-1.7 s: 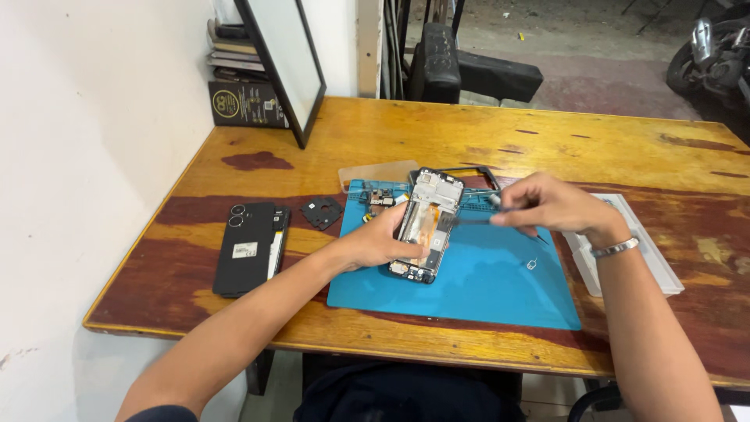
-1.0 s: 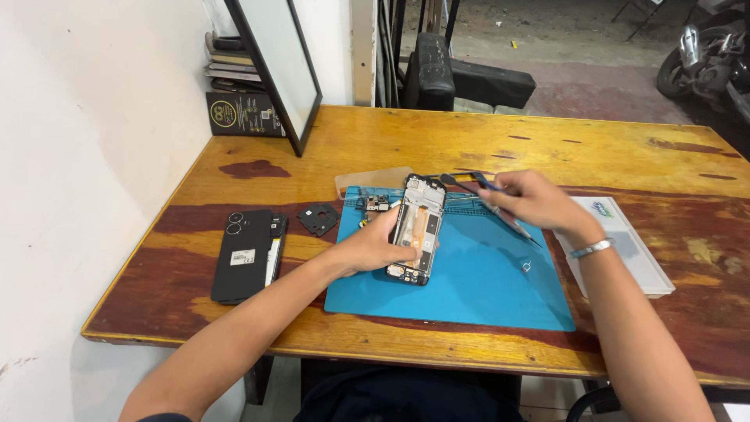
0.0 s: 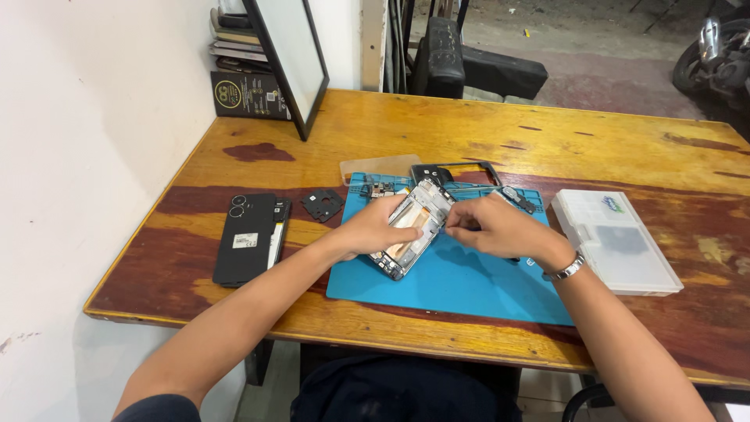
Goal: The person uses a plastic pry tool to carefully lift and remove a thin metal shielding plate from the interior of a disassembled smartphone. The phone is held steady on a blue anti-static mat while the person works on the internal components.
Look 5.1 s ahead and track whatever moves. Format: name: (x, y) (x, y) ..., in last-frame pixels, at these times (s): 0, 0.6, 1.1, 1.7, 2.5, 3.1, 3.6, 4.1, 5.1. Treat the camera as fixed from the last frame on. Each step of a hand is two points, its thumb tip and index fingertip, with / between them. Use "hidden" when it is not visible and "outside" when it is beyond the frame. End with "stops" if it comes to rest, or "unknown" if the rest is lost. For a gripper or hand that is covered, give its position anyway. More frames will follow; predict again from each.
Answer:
thin blue plastic pry tool: (450, 226) (436, 229) stops
right hand: (446, 234)/(449, 234) (437, 235)/(445, 236) (434, 238)/(444, 242) (436, 238)/(444, 243) (430, 236)/(444, 241) (430, 239)/(447, 241) (430, 238)/(446, 243) (429, 235)/(451, 240) (424, 236)/(443, 245)

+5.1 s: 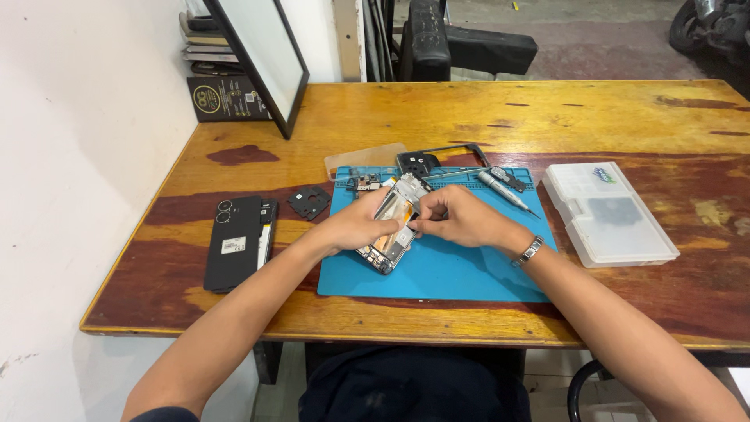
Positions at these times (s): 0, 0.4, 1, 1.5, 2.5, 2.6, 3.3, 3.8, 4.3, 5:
disassembled smartphone chassis: (394, 223) (394, 223) (394, 223) (394, 222) (395, 212) (394, 218) (373, 238) stops
thin blue plastic pry tool: (416, 219) (416, 221) (415, 222) (415, 223) (436, 201) (436, 205) (418, 238) (420, 237) (412, 240) (411, 242)
left hand: (401, 226)/(411, 204) (399, 225)/(408, 197) (401, 224)/(408, 204) (400, 224)/(407, 202) (398, 218)/(406, 187) (396, 223)/(409, 188) (379, 245)/(390, 220) (376, 246)/(391, 209) stops
right hand: (411, 228)/(430, 234) (412, 231)/(435, 231) (409, 233)/(430, 233) (408, 231)/(431, 231) (440, 210)/(429, 202) (436, 215)/(426, 209) (417, 245)/(417, 240) (415, 246)/(418, 242) (411, 248)/(416, 245) (412, 251)/(411, 246)

